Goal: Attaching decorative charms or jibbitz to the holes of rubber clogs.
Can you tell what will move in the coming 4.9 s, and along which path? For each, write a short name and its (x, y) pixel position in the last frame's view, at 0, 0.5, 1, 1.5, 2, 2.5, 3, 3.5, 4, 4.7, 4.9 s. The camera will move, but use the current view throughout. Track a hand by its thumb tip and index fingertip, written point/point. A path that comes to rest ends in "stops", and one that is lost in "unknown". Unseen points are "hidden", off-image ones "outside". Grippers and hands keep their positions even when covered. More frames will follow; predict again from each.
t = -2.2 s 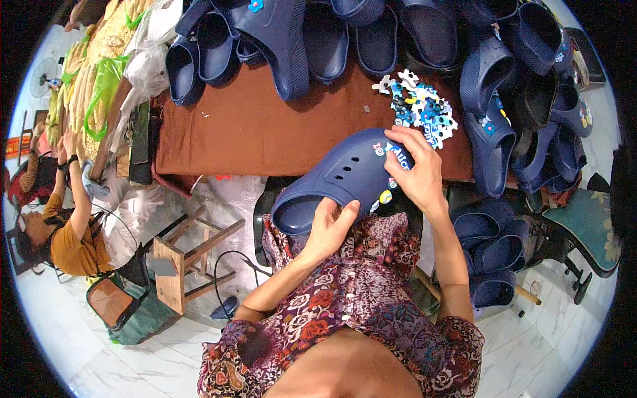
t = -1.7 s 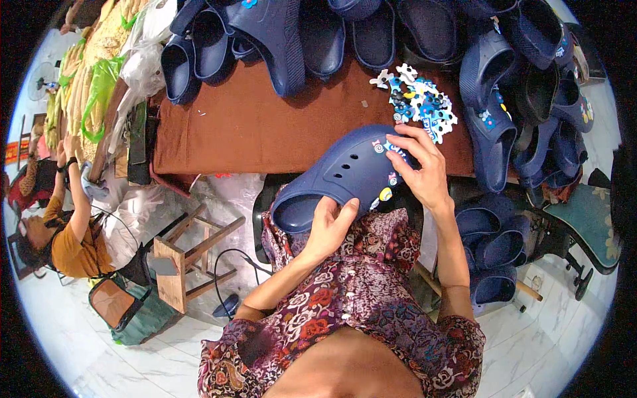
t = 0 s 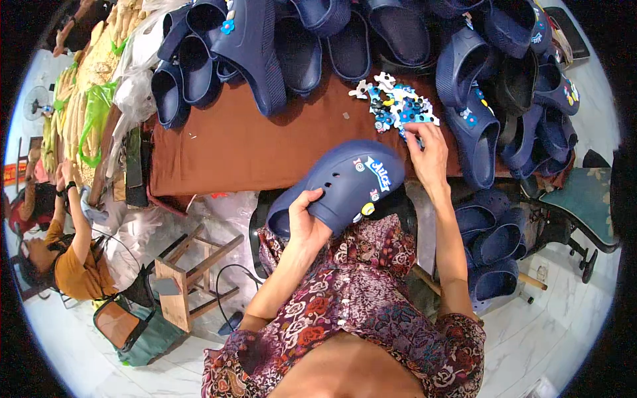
navy clog with several charms: (340, 186) (338, 186) (338, 188) (333, 190) (324, 192) (324, 193) (322, 198) (324, 202) (330, 197) (333, 193) (334, 193)
white heart charm: hidden hidden hidden (396, 130) (349, 181) (350, 186) (358, 187) (355, 187) (353, 182) (348, 182) (347, 180)
left hand: (318, 192)/(330, 175) (320, 188)/(332, 176) (321, 187)/(332, 176) (328, 187)/(340, 175) (333, 193)/(339, 182) (338, 196)/(335, 180) (348, 202)/(344, 182) (347, 205)/(343, 185) (343, 203)/(343, 186) (332, 209)/(334, 188) (331, 208)/(334, 186)
right hand: (409, 134)/(408, 127) (396, 132)/(395, 126) (392, 132)/(394, 124) (393, 139)/(398, 129) (356, 187)/(357, 177) (356, 194)/(353, 181) (362, 189)/(369, 179) (358, 189)/(365, 180) (389, 163)/(388, 158) (397, 134)/(400, 126) (395, 133)/(400, 124)

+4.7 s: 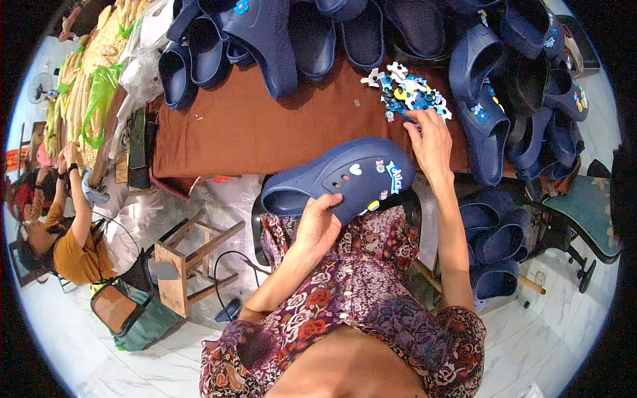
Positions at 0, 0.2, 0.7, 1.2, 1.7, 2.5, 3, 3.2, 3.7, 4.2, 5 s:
left hand: (338, 195)/(341, 174) (337, 195)/(341, 173) (332, 186)/(341, 168) (334, 189)/(342, 172) (341, 188)/(347, 171) (351, 181)/(353, 166) (351, 179)/(348, 166) (349, 180)/(345, 166) (352, 177)/(346, 165) (352, 178)/(345, 165) (340, 191)/(340, 170)
right hand: (407, 124)/(411, 117) (405, 124)/(410, 115) (411, 135)/(410, 126) (402, 118)/(403, 108) (412, 114)/(411, 109) (360, 172)/(363, 165) (359, 175)/(362, 169) (357, 177)/(360, 171) (360, 178)/(360, 171) (363, 181)/(358, 173) (386, 102)/(390, 90)

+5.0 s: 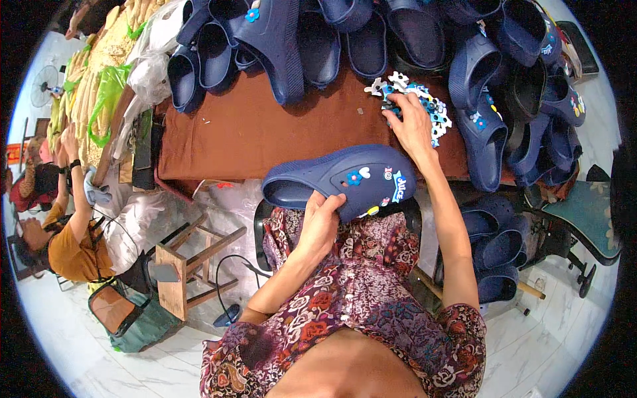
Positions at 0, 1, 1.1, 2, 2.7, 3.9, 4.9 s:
navy clog with several charms: (341, 180) (334, 179) (334, 178) (331, 178) (335, 181) (345, 170) (266, 133)
white heart charm: (364, 172) hidden hidden hidden hidden (353, 148) hidden
blue flower charm: (353, 178) (355, 176) hidden hidden (364, 181) (344, 156) (234, 142)
yellow and white figure charm: hidden (361, 186) (355, 186) (352, 181) (352, 186) (333, 164) (232, 155)
left hand: (343, 196)/(343, 175) (347, 194)/(349, 174) (348, 194)/(349, 174) (352, 188)/(351, 175) (355, 184)/(355, 175) (327, 172)/(339, 165) (275, 165)/(266, 145)
right hand: (388, 111)/(392, 99) (368, 182)/(365, 177) (362, 184)/(360, 178) (362, 181)/(358, 173) (374, 180)/(371, 173) (410, 172)/(418, 153) (392, 162)/(395, 150)

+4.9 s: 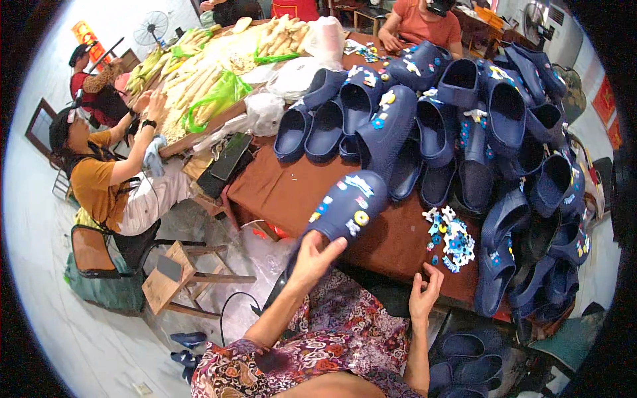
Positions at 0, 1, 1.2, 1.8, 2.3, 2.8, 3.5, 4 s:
navy clog with several charms: (340, 214) (260, 153) (276, 148) (266, 161) stops
navy clog with open holes: hidden hidden hidden hidden hidden (478, 352) (422, 297) (386, 265)
left hand: (344, 240)/(341, 223) (264, 167)/(250, 156) (269, 179)/(254, 164) (344, 240)/(347, 227) (348, 246)/(355, 234) (350, 245)/(356, 234) (360, 253)/(367, 247) (373, 288)/(382, 280)
right hand: (419, 274)/(425, 266) (406, 275)/(412, 268) (416, 283)/(421, 277) (497, 344)/(505, 339) (494, 370)/(500, 369) (505, 350)/(507, 350) (442, 304)/(450, 273) (393, 274)/(404, 244)

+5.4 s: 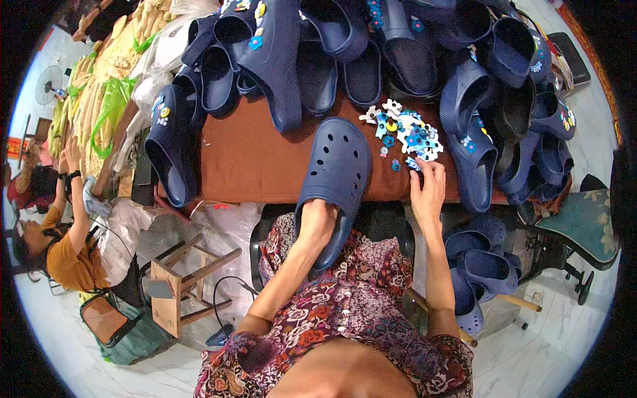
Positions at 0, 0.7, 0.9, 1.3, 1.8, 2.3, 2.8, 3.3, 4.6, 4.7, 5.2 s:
navy clog with open holes: (333, 189) (334, 185) (335, 189) (332, 198) (333, 203) (333, 207) (333, 212) (328, 205) (331, 200) stops
Alice banner charm: (413, 164) (376, 159) (362, 160) (364, 162) (368, 168) (371, 176) (373, 181) (359, 172) (356, 164) stops
left hand: (321, 182)/(327, 175) (353, 170)/(352, 154) (358, 182)/(357, 168) (334, 178)/(350, 169) unknown
right hand: (414, 172)/(417, 161) (383, 165)/(382, 154) (371, 165)/(366, 152) (368, 171)/(365, 159) (371, 169)/(374, 154) (374, 177)/(379, 149) (373, 182)/(374, 152) (362, 183)/(366, 159) (422, 166)/(432, 155) (417, 167)/(428, 157) (416, 154)/(420, 149)

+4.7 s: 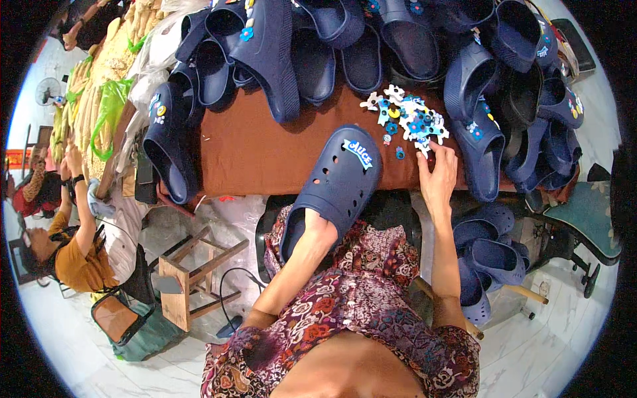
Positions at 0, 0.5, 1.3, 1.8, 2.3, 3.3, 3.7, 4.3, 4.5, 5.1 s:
small round pink and blue charm: hidden hidden (370, 176) (369, 170) (371, 171) (367, 169) (371, 167) stops
left hand: (316, 177)/(336, 165) (311, 178)/(333, 167) (314, 177)/(339, 168) (316, 179)/(341, 171) (317, 179)/(342, 172) (316, 177)/(344, 170) (318, 174)/(345, 165) (323, 175)/(348, 164) (325, 170)/(347, 159) (329, 172)/(349, 161)
right hand: (422, 155)/(433, 144) (421, 141)/(424, 136) (371, 180)/(372, 170) (370, 172)/(374, 167) (372, 173)/(373, 169) (367, 166)/(377, 154) (366, 156)/(373, 148) (375, 148)/(378, 143) (377, 147)/(378, 142) (376, 154)/(379, 149)

